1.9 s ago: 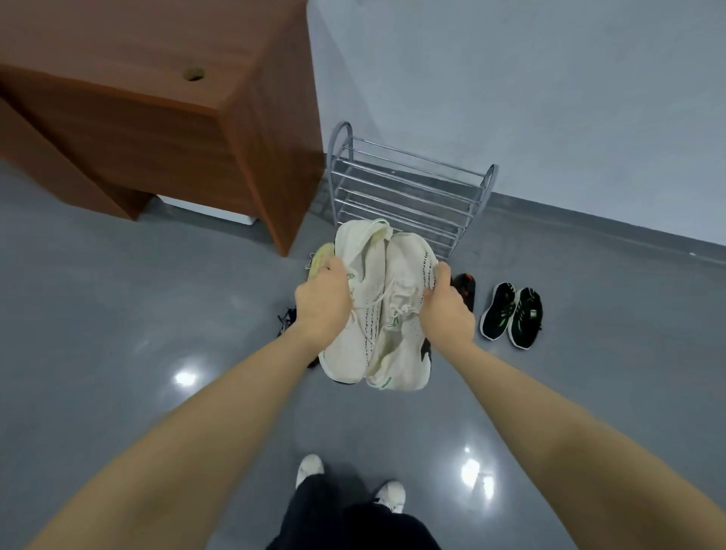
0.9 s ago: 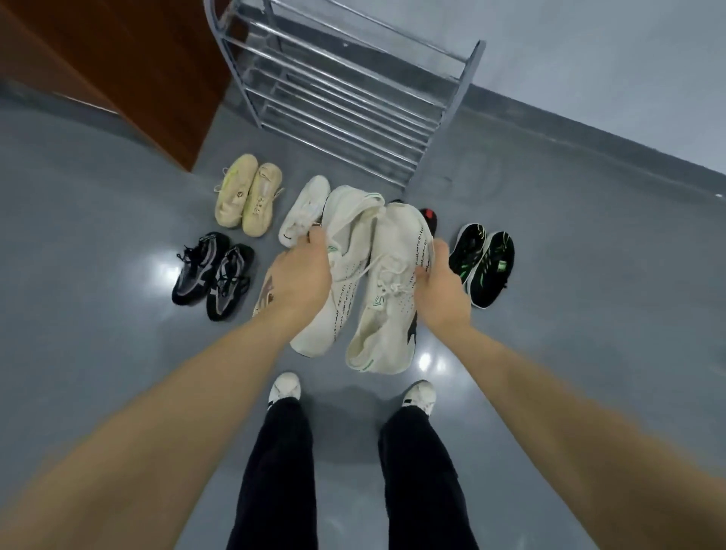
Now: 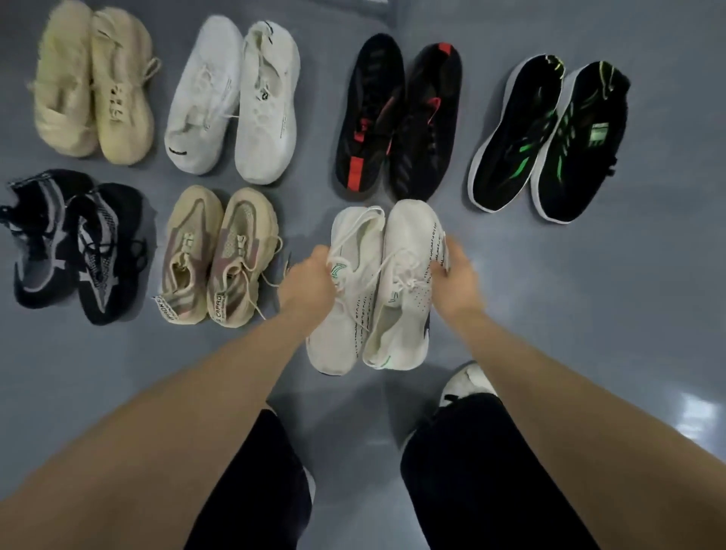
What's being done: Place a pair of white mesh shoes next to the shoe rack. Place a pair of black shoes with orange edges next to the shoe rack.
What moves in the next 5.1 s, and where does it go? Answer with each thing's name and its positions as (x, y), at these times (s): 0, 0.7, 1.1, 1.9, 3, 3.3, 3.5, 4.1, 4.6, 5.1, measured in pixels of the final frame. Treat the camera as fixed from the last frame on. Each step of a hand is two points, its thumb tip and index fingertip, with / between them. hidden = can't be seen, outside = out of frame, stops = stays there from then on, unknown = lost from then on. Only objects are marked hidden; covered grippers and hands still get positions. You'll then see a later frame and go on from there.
white mesh shoe: (346, 290) (338, 276) (339, 276) (339, 276) hidden hidden hidden hidden hidden hidden
white mesh shoe: (404, 285) (390, 279) (386, 288) (386, 288) hidden hidden hidden hidden hidden hidden
left hand: (319, 264)/(318, 264) (329, 279)/(318, 255) (283, 305)/(291, 266) unknown
right hand: (435, 259)/(442, 234) (405, 272)/(412, 250) (386, 279)/(380, 253) unknown

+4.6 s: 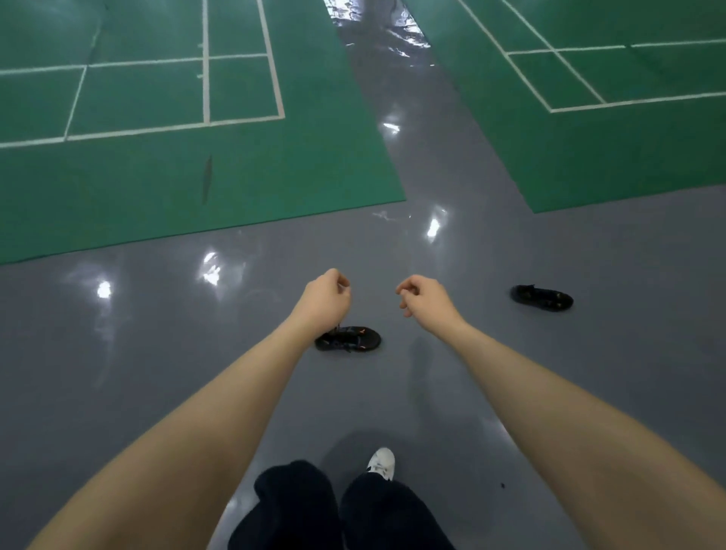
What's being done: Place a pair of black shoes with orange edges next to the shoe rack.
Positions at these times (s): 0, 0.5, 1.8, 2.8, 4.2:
black shoe with orange marks: (348, 339) (348, 339) (344, 338) (399, 286) (546, 203)
left hand: (345, 284)/(346, 283) (326, 232)/(329, 233) (331, 336)/(327, 327) (393, 278)/(378, 258) (547, 187)/(544, 186)
right hand: (408, 294)/(398, 296) (367, 245)/(361, 246) (342, 338)/(342, 326) (413, 277)/(411, 277) (566, 193)/(563, 205)

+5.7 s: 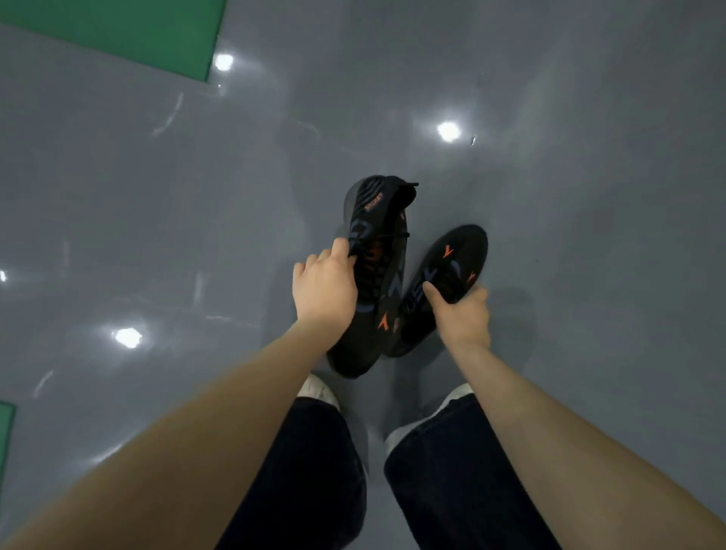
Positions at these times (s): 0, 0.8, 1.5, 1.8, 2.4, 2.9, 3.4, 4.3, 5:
black shoe with orange marks: (371, 276) (442, 274) hidden hidden hidden hidden hidden hidden hidden
black shoe with orange marks: (438, 289) (511, 290) hidden hidden hidden hidden hidden hidden hidden
left hand: (346, 250)/(338, 253) (408, 239)/(396, 239) unknown
right hand: (425, 280)/(464, 289) (551, 311)/(555, 254) unknown

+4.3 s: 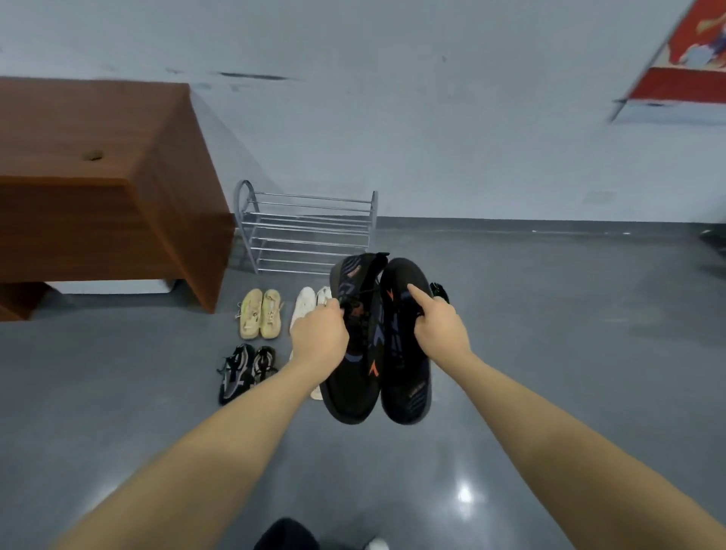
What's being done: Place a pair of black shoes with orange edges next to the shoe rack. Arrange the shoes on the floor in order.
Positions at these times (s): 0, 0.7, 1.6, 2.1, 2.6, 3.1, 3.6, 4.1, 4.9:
black shoe with orange marks: (354, 338) (421, 270) (446, 328) (428, 354) (419, 354) (422, 339) (427, 353) (427, 365) (421, 362)
black shoe with orange marks: (406, 340) (451, 276) (466, 330) (445, 363) stops
left hand: (334, 307)/(329, 312) (407, 255)/(403, 264) (431, 318)/(430, 324) (416, 351)/(417, 351) (416, 345)/(416, 343) (417, 345)/(400, 338) (416, 358)/(413, 353) (419, 370)/(417, 366) (380, 351)/(377, 349)
right hand: (427, 315)/(408, 280) (462, 262)/(446, 244) (472, 319)/(462, 308) (449, 350)/(443, 341) (430, 348)/(427, 335) (434, 340)/(434, 341) (429, 353)/(435, 347) (429, 360)/(429, 351) (396, 347)/(392, 342)

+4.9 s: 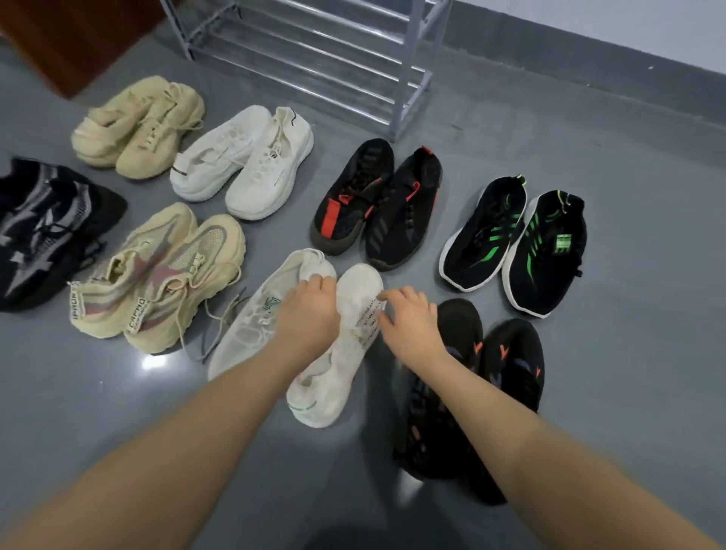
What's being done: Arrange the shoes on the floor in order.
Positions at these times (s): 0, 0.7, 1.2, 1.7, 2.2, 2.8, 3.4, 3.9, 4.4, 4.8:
white mesh shoe: (268, 318) (270, 329) (244, 281) (279, 246) (274, 312) (282, 336) (164, 262) stops
left hand: (327, 300)/(325, 291) (255, 293)/(265, 284) (253, 289)/(242, 264) (259, 273)/(238, 250) (242, 310)/(245, 286) (265, 344)/(270, 321) (233, 305)/(233, 292) (120, 247)/(121, 239) outside/(13, 190) outside
right hand: (380, 306)/(379, 291) (294, 281)/(296, 262) (310, 261)/(295, 249) (320, 261)/(320, 266) (308, 317)/(316, 286) (320, 325)/(325, 315) (279, 312)/(289, 303) (173, 266)/(183, 266) (53, 201)/(70, 209) (51, 217)/(39, 189)

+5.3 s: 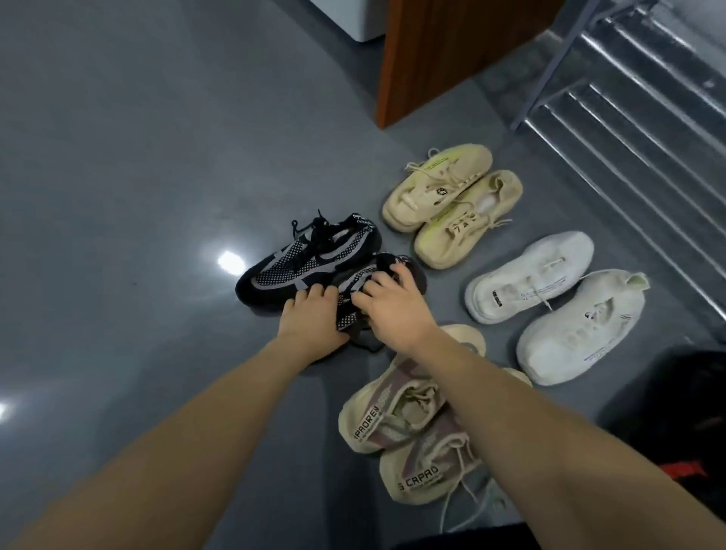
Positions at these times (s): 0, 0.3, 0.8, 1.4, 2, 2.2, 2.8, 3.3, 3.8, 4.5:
black and grey knit sneaker: (361, 302) (386, 277) (386, 273) (402, 282) (372, 309) (370, 312) (356, 336) (362, 313) (349, 306) (325, 319)
black and grey knit sneaker: (307, 263) (307, 263) (307, 263) (307, 263) (313, 266) (307, 267) (324, 219) (325, 258) (316, 261) (304, 280)
left hand: (350, 331)/(335, 294) (364, 293)/(360, 261) (374, 243)/(381, 238) (386, 246)/(408, 218) (328, 233)/(344, 228) (332, 220)/(349, 217) (337, 211)/(345, 196) (330, 282)/(343, 266) (303, 304)/(313, 302) (278, 321)/(291, 306)
right hand: (383, 326)/(369, 312) (396, 303)/(393, 289) (390, 271)/(405, 260) (395, 271)/(407, 277) (367, 286)/(373, 302) (364, 274)/(391, 278) (355, 245)/(359, 238) (349, 306)/(377, 285) (364, 303)/(371, 293) (324, 307)/(329, 309)

